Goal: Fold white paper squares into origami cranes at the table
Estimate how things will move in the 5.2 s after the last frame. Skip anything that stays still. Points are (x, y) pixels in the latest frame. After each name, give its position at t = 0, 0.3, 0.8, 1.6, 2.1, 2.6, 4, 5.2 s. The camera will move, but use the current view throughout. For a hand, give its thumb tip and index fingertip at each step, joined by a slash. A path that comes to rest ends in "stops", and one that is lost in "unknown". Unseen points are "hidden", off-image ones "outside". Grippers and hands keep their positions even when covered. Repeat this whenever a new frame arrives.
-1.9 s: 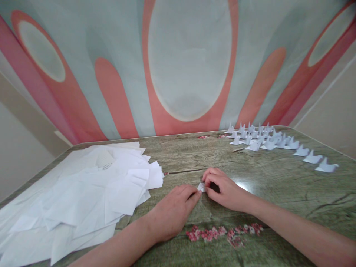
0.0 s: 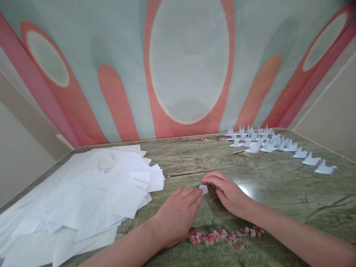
small folded white paper: (204, 189) (201, 188) (200, 191) (205, 193) (206, 190) (214, 181) (216, 174) (216, 180)
left hand: (196, 213)/(205, 197) (197, 211)/(205, 197) (196, 214)/(202, 201) (206, 222)/(212, 210) (207, 195)/(204, 188) (217, 184)/(211, 175) (215, 180)/(213, 187) (213, 179)/(212, 182)
right hand: (218, 189)/(202, 185) (217, 199)/(201, 193) (216, 200)/(201, 192) (220, 199)/(204, 192) (215, 200)/(206, 194) (217, 183)/(216, 183) (222, 173)/(216, 174) (220, 179)/(220, 182)

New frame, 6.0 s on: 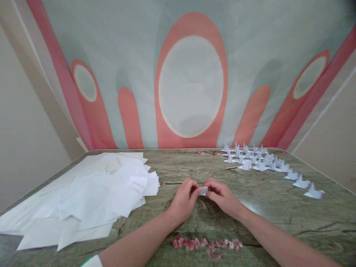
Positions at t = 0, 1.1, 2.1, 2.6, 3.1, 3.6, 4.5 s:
left hand: (199, 189)/(199, 193) (200, 189)/(199, 191) (198, 185)/(200, 183) stops
right hand: (206, 193)/(205, 196) (206, 187)/(206, 193) (206, 191)/(202, 183) stops

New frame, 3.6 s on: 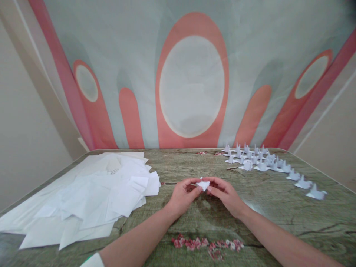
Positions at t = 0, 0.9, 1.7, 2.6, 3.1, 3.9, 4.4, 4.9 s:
small folded white paper: (204, 185) (203, 185) (203, 185) (204, 186) (203, 186) (204, 186) (205, 189) (198, 190)
left hand: (204, 189)/(202, 183) (203, 190)/(202, 183) (206, 193)/(202, 183) (205, 195)/(202, 184) (205, 193)/(203, 184) (202, 194)/(202, 181) (204, 194)/(206, 187) (192, 188)/(199, 186)
right hand: (208, 187)/(203, 182) (208, 188)/(203, 181) (208, 188)/(204, 182) (208, 188)/(204, 182) (208, 187)/(207, 187) (206, 189)/(207, 184) (207, 189)/(205, 185) (207, 191)/(198, 187)

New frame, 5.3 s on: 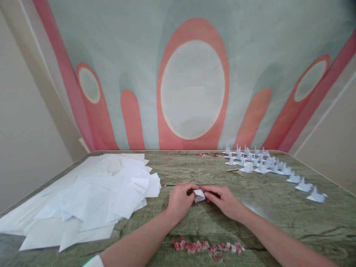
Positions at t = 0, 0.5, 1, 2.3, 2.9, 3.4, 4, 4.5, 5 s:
right hand: (206, 195)/(197, 188) (205, 195)/(198, 188) (205, 193)/(198, 186) (205, 194)/(201, 194) (204, 194)/(196, 191) (202, 196)/(197, 193) (202, 197)/(199, 194) stops

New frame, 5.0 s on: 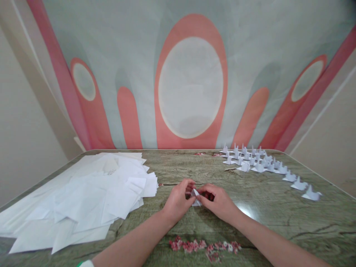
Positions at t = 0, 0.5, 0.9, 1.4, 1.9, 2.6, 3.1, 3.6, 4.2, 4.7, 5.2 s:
left hand: (193, 198)/(195, 185) (193, 198)/(196, 185) (193, 196)/(198, 190) (194, 192)/(200, 192) (195, 199)/(200, 189) (193, 197)/(200, 197) stops
right hand: (198, 197)/(197, 195) (199, 195)/(196, 196) (199, 194)/(195, 197) (199, 197)/(196, 197) (199, 197)/(196, 197) (201, 203)/(202, 198) (204, 203)/(201, 200) (203, 200)/(201, 200) (203, 196)/(198, 200) stops

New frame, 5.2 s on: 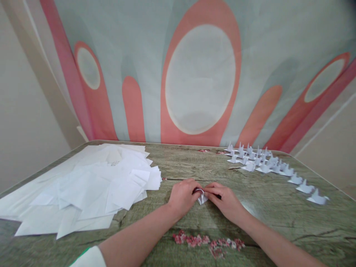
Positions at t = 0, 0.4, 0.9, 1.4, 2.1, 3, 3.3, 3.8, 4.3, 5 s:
left hand: (200, 192)/(202, 192) (198, 193)/(202, 192) (204, 195)/(205, 191) (203, 193)/(206, 191) (203, 193)/(206, 194) (203, 198)/(204, 194) (202, 197)/(203, 195) (204, 198)/(205, 198) (203, 200)/(204, 201) (210, 209)/(207, 200)

